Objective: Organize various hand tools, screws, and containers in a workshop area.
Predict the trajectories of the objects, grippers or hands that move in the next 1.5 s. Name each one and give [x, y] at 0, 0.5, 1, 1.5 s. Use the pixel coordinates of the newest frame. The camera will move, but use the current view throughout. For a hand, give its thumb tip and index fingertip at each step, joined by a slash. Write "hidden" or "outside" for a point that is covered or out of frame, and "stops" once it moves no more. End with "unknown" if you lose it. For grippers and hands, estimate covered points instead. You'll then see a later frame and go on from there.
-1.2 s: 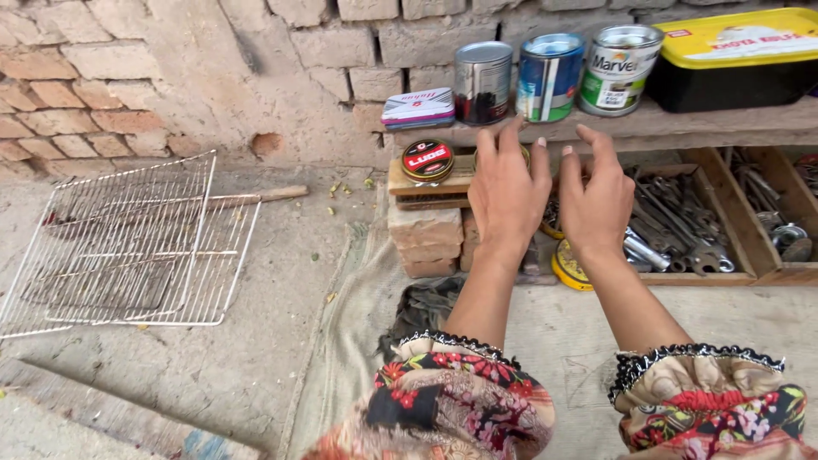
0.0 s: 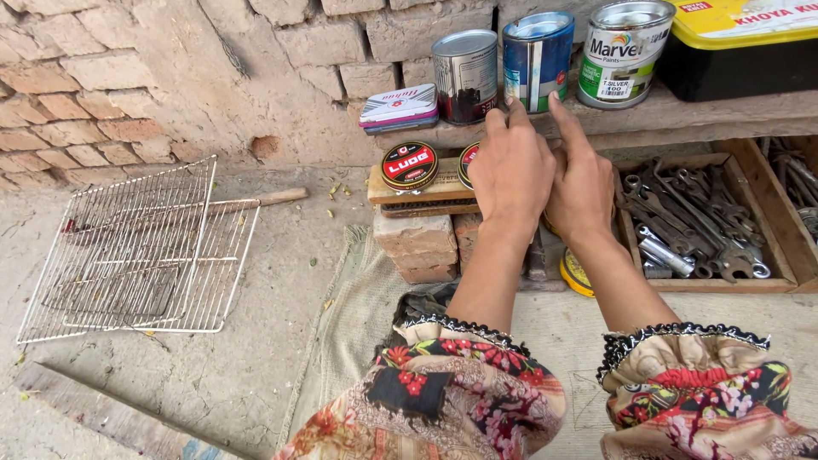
left hand: [533, 135]/[515, 107] [551, 138]/[539, 110] [608, 138]/[607, 108] [553, 129]/[548, 99]
right hand: [548, 150]/[557, 96] [571, 151]/[569, 102] [641, 150]/[639, 104] [570, 139]/[561, 113]

